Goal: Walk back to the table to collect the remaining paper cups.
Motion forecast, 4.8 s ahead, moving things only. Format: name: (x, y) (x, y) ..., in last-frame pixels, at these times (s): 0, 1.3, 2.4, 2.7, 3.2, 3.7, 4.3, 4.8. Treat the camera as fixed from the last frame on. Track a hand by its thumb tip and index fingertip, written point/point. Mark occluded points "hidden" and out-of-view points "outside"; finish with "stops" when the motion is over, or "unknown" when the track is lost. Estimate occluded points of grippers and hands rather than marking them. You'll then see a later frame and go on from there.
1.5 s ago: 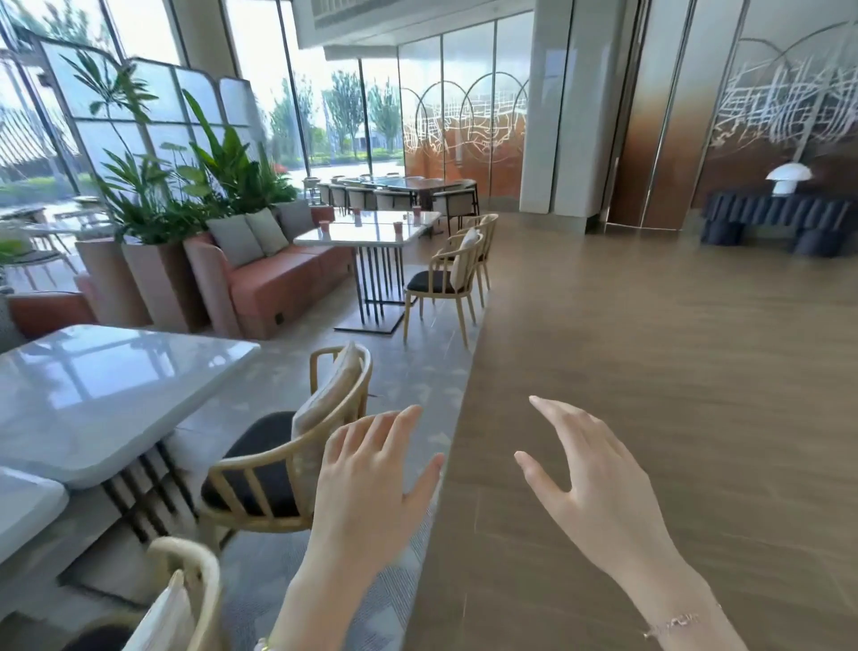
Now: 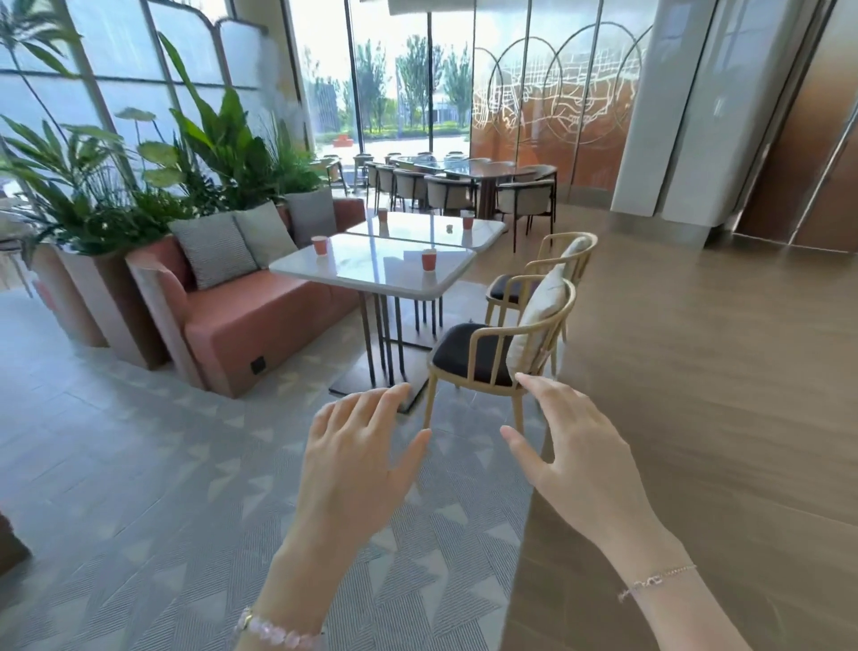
left hand: (425, 429)/(405, 394) (368, 245)/(360, 237) (369, 215)/(367, 212) (378, 213)/(379, 214) (393, 221)/(394, 222) (400, 228)/(402, 231) (400, 238)/(400, 242) (397, 238)/(396, 242)
right hand: (502, 429)/(514, 376) (393, 239)/(398, 227) (388, 219)/(393, 212) (393, 216)/(401, 212) (405, 220)/(414, 219) (414, 231)/(425, 230) (417, 261)/(437, 260) (420, 262)/(433, 259)

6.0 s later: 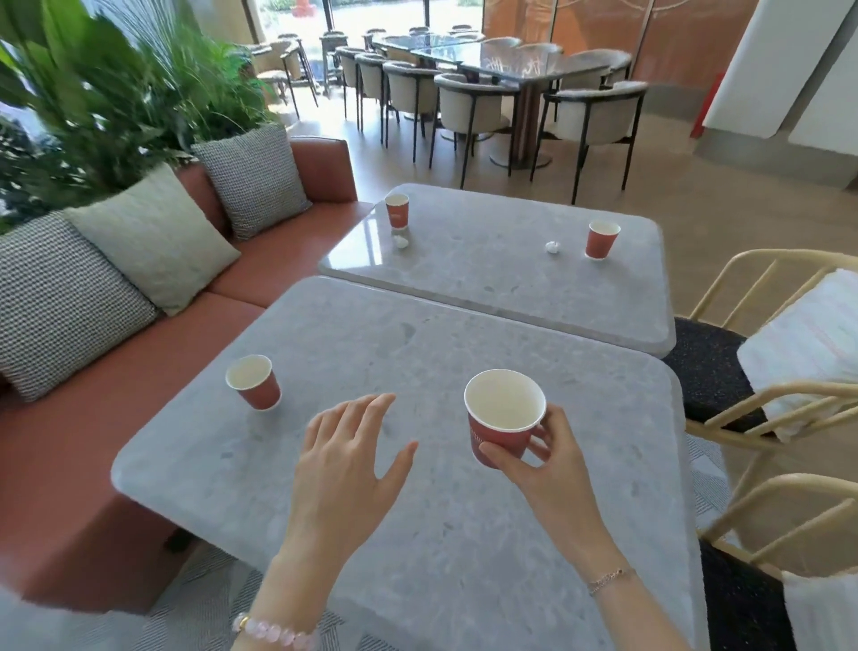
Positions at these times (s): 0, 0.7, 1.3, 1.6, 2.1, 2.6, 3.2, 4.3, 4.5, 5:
red paper cup: (504, 417) (256, 397) (183, 360) (196, 346) (235, 338) (255, 339) (259, 341) (273, 376) (271, 373) (299, 364)
red paper cup: (253, 383) (253, 383) (253, 383) (253, 383) (253, 383) (252, 383) (238, 341) (295, 340) (313, 360) (354, 363)
left hand: (410, 438)/(388, 405) (207, 444)/(184, 408) (179, 410)/(165, 380) (203, 404)/(192, 377) (254, 407)/(218, 382) (266, 394)/(241, 369) (249, 360)/(225, 327) (290, 365)/(285, 323) (306, 382)/(299, 339) (286, 358)/(282, 324)
right hand: (480, 455)/(513, 408) (284, 436)/(307, 384) (222, 404)/(249, 365) (228, 394)/(266, 359) (261, 389)/(291, 357) (276, 390)/(307, 360) (281, 389)/(317, 358) (292, 404)/(325, 365) (297, 403)/(327, 367) (324, 396)/(356, 360)

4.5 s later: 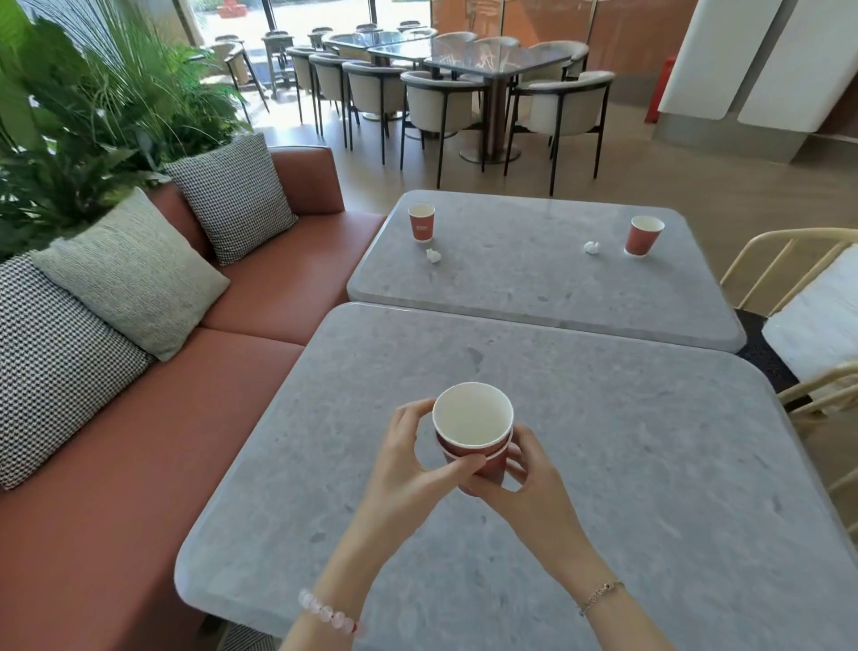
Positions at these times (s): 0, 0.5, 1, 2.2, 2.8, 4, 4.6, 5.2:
red paper cup: (476, 466) (509, 450) (565, 435) hidden hidden hidden hidden outside
red paper cup: (473, 427) (510, 421) (571, 403) hidden hidden hidden hidden outside
left hand: (482, 459)/(453, 404) (443, 430)/(424, 386) (484, 419)/(461, 379) outside unknown
right hand: (458, 481)/(481, 431) (491, 469)/(518, 420) (545, 450)/(578, 404) unknown

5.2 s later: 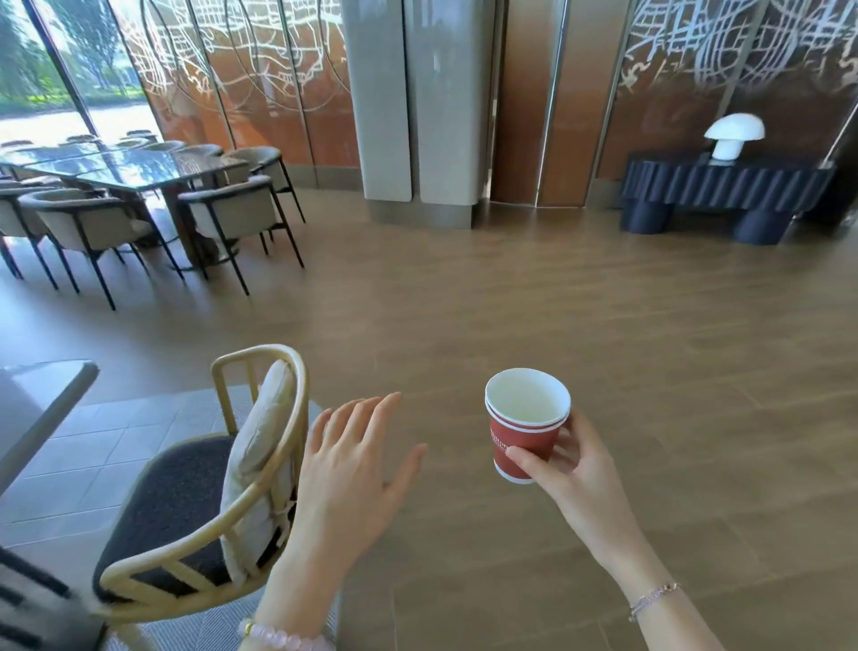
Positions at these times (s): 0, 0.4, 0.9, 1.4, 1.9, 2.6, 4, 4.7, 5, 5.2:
red paper cup: (524, 444) (447, 302) (389, 235) (317, 199) (247, 189) (136, 195) outside outside outside outside
red paper cup: (527, 408) (446, 282) (386, 223) (313, 189) (241, 180) (125, 188) outside outside outside outside
left hand: (418, 443)/(395, 402) (383, 308)/(362, 296) (342, 237)/(324, 234) (282, 198)/(266, 196) (223, 200)/(202, 195) (115, 196)/(92, 203) outside outside outside outside
right hand: (506, 456)/(527, 410) (438, 306)/(449, 282) (383, 242)/(387, 222) (312, 205)/(314, 188) (246, 193)/(241, 181) (139, 196)/(124, 191) outside outside outside outside

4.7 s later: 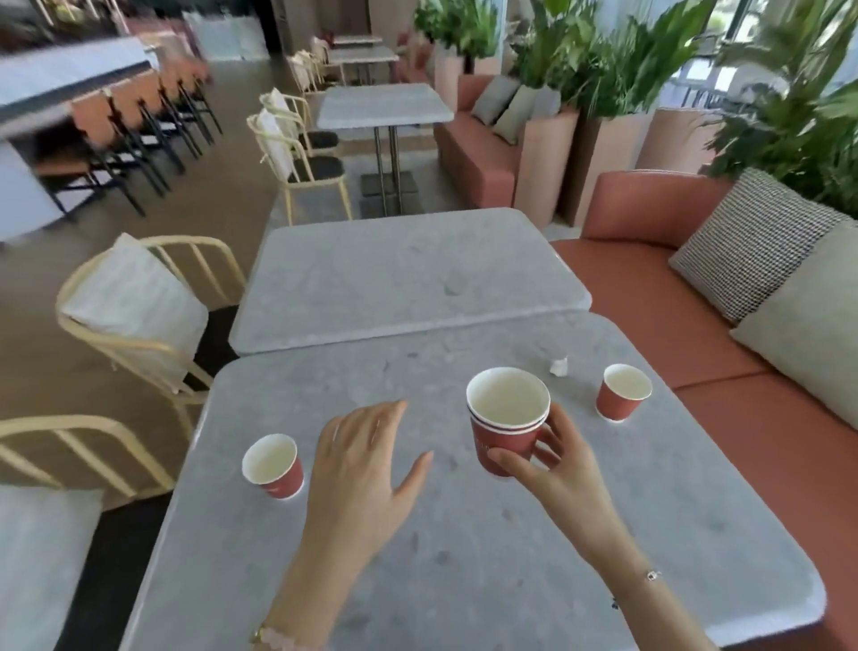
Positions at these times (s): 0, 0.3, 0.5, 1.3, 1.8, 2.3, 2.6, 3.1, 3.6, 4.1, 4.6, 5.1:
red paper cup: (507, 442) (471, 414) (454, 412) (392, 420) (396, 419) (425, 418) (441, 430) (473, 435) (504, 423) (551, 416) (603, 421) (699, 395)
red paper cup: (508, 409) (468, 384) (449, 384) (387, 394) (392, 394) (423, 393) (436, 405) (469, 419) (503, 406) (554, 400) (608, 405) (701, 382)
red paper cup: (273, 466) (273, 466) (273, 466) (273, 466) (268, 462) (312, 390) (350, 334) (460, 376) (501, 385) (556, 379) (611, 385) (698, 365)
left hand: (425, 454)/(400, 414) (397, 436)/(370, 406) (385, 442)/(358, 410) (302, 485)/(237, 479) (299, 467)/(255, 456) (336, 405)/(296, 379) (370, 350)/(333, 322) (486, 400)/(446, 355) (453, 393)/(435, 359) (462, 395)/(441, 367) (533, 407)/(510, 377) (646, 395)/(614, 373)
right hand: (491, 460)/(515, 399) (458, 433)/(472, 376) (441, 432)/(453, 375) (384, 439)/(392, 387) (386, 435)/(396, 386) (416, 433)/(427, 386) (433, 448)/(444, 395) (458, 444)/(471, 390) (492, 436)/(508, 385) (537, 429)/(560, 379) (587, 431)/(619, 382) (686, 404)/(704, 362)

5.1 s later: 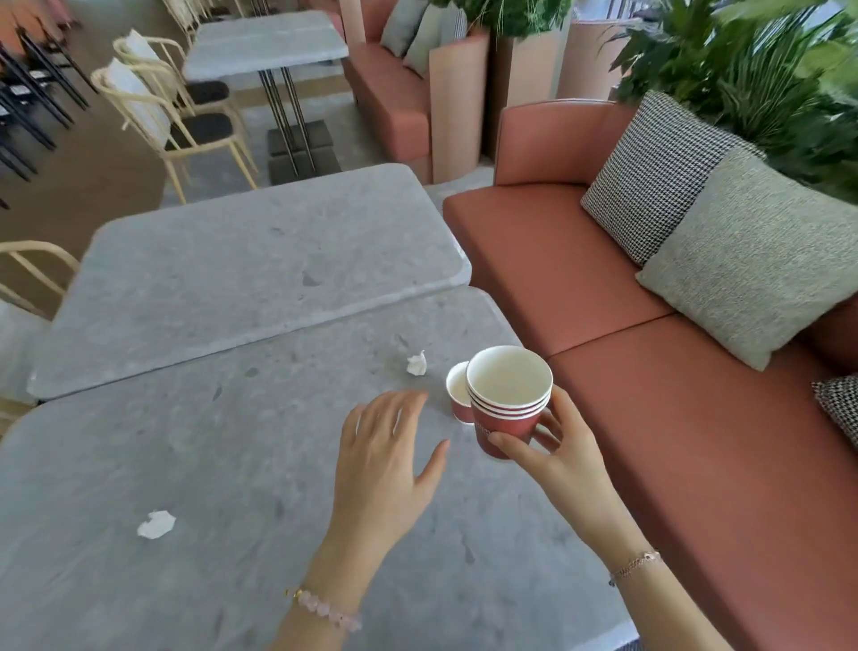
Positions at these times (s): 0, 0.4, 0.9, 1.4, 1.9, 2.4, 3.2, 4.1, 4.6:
red paper cup: (505, 427) (564, 391) (566, 386) (564, 388) (526, 417) (475, 447) (487, 437) (510, 409) (508, 378)
red paper cup: (508, 409) (564, 374) (565, 372) (564, 374) (525, 402) (472, 431) (484, 420) (509, 395) (509, 366)
red paper cup: (509, 385) (564, 352) (565, 351) (562, 353) (524, 380) (469, 417) (484, 410) (509, 384) (509, 356)
red paper cup: (460, 391) (460, 391) (460, 391) (467, 377) (433, 341) (450, 365) (480, 385) (505, 363) (507, 340)
left hand: (442, 437)/(419, 403) (495, 426)/(468, 392) (497, 412)/(447, 387) (492, 393)/(456, 372) (462, 365)/(418, 329) (478, 396)/(432, 347) (419, 420)/(401, 375) (434, 424)/(415, 388) (433, 379)/(417, 344)
right hand: (489, 442)/(514, 381) (551, 403)/(565, 354) (554, 400)/(564, 353) (551, 400)/(563, 353) (518, 433)/(530, 376) (460, 460)/(470, 394) (473, 453)/(488, 391) (496, 423)/(513, 363) (499, 393)/(511, 345)

